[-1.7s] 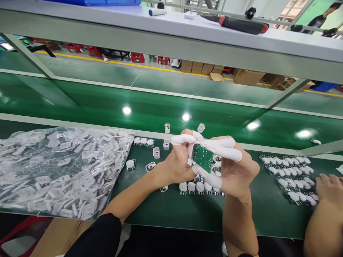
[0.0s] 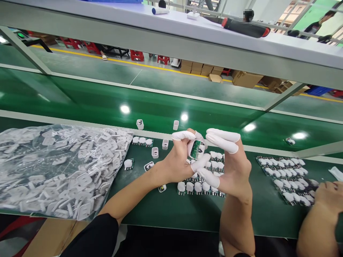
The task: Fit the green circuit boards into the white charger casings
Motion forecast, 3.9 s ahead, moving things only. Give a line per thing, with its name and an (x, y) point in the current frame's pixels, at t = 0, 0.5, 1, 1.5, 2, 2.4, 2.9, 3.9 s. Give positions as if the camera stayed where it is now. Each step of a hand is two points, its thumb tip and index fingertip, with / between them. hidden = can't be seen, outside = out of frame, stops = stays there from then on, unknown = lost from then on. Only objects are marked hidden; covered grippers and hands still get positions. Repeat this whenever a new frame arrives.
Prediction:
white charger casing: (195, 148) (201, 151) (200, 142) (202, 142) (204, 147) (172, 120) (155, 121) (66, 121)
green circuit board: (196, 149) (202, 140) hidden hidden hidden hidden hidden hidden
white charger casing: (176, 125) (176, 125) (176, 125) (176, 125) (176, 125) (176, 125) (176, 125) (93, 110)
left hand: (210, 163)/(194, 146) (201, 149)/(198, 134) (195, 129)/(196, 132) (194, 130)/(193, 133) (197, 142)/(195, 137) (183, 121)/(176, 118) (164, 121)/(160, 116) (114, 102)/(112, 104)
right hand: (196, 171)/(210, 138) (201, 157)/(211, 135) (201, 148)/(208, 125) (201, 146)/(204, 126) (210, 154)/(213, 131) (200, 148)/(205, 125) (202, 149)/(202, 132) (149, 142)/(152, 136)

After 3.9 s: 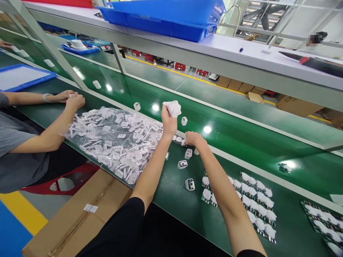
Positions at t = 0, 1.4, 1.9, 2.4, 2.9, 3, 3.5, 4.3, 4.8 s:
white charger casing: (174, 109) (212, 128) (219, 136) (224, 145) (226, 148) (225, 142) (193, 115) (184, 111) (215, 128)
green circuit board: (285, 167) (285, 167) hidden hidden hidden hidden hidden (218, 137) (229, 135)
left hand: (179, 104)/(175, 105) (213, 120)/(219, 132) (219, 129)/(226, 139) (226, 137)/(234, 150) (231, 141)/(237, 155) (225, 131)/(232, 146) (184, 109)/(200, 105) (198, 112)/(189, 109) (220, 134)/(218, 132)
right hand: (183, 142)/(186, 138) (213, 136)/(213, 136) (235, 144)/(233, 145) (242, 160)/(235, 157) (244, 155)/(236, 152) (240, 148)/(235, 144) (205, 117)/(205, 125) (216, 137)/(220, 136) (235, 132)/(225, 134)

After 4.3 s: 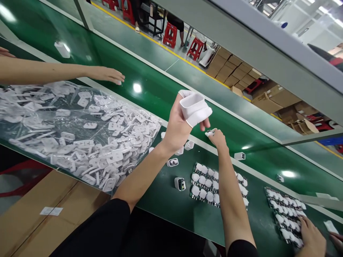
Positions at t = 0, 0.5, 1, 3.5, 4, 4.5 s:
white charger casing: (193, 107) (231, 131) (238, 149) (235, 163) (240, 158) (255, 165)
green circuit board: (210, 133) (226, 137) (256, 155) (256, 173) (234, 151) (250, 155)
left hand: (217, 113)/(198, 104) (227, 138)/(222, 133) (242, 158)/(229, 148) (230, 159)/(224, 151) (244, 167)/(226, 148) (239, 173)/(236, 147)
right hand: (206, 131)/(210, 131) (233, 132)/(221, 132) (261, 159)/(239, 139) (231, 178)/(266, 169) (226, 174)/(255, 150) (236, 163)/(256, 153)

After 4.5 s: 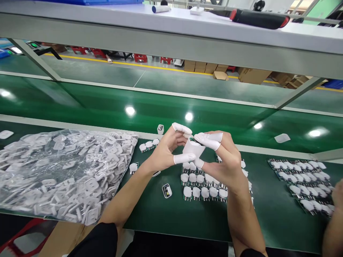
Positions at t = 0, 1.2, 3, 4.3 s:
white charger casing: (193, 151) (170, 127) (138, 121) (138, 121)
green circuit board: (269, 143) (269, 143) (193, 123) (199, 132)
left hand: (196, 163)/(189, 136) (169, 119)/(168, 121) unknown
right hand: (198, 152)/(196, 137) (201, 154)/(215, 129) (186, 121)/(186, 125) (197, 134)/(191, 128)

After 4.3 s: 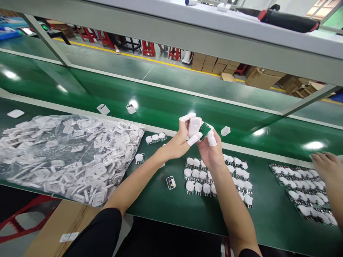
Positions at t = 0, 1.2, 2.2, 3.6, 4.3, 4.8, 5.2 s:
white charger casing: (195, 127) (208, 142) (209, 142) (201, 135) (187, 126) (172, 121) (172, 121)
green circuit board: (205, 131) (212, 150) (212, 150) hidden hidden hidden hidden
white charger casing: (226, 131) (226, 131) (226, 131) (226, 131) (226, 131) (177, 120) (152, 114)
left hand: (199, 137)/(195, 118) (204, 149)/(211, 132) (203, 146)/(212, 133) (198, 141)/(192, 124) (193, 133)/(186, 125) (170, 113)/(166, 104) (155, 122)/(156, 115)
right hand: (209, 130)/(201, 124) (205, 165)/(222, 143) (206, 163)/(223, 144) (213, 160)/(224, 129) (219, 154)/(224, 133) (214, 140)/(215, 128) (168, 138)/(167, 138)

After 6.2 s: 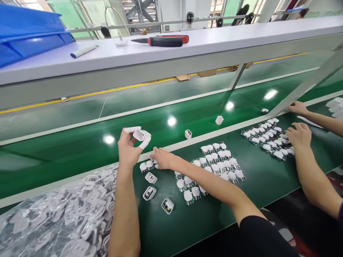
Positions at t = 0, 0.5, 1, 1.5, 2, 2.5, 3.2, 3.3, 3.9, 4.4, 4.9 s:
white charger casing: (139, 135) (163, 136) (149, 143) (131, 152) (133, 152) (136, 152) (139, 152) (141, 152) (145, 153) (141, 153) (140, 153)
green circuit board: (155, 161) (159, 156) (169, 140) (155, 145) (144, 154) (144, 155) (143, 154) (143, 154) (155, 149) (155, 146) (155, 145)
left hand: (152, 139)/(140, 130) (163, 143)/(155, 132) (166, 150)/(164, 139) (169, 149)/(159, 145) (180, 151)/(162, 141) (182, 152)/(165, 142) (181, 151)/(167, 141) (181, 150)/(167, 141) (183, 154)/(181, 138) (175, 159)/(172, 139) (175, 161)/(167, 140)
right hand: (155, 167)/(153, 160) (158, 166)/(159, 160) (181, 150)/(179, 132) (177, 154)/(180, 134) (171, 165)/(174, 144) (171, 165)/(172, 147) (171, 162)/(168, 147) (170, 161)/(166, 146) (177, 153)/(162, 139) (176, 151)/(166, 140) (174, 153)/(168, 145)

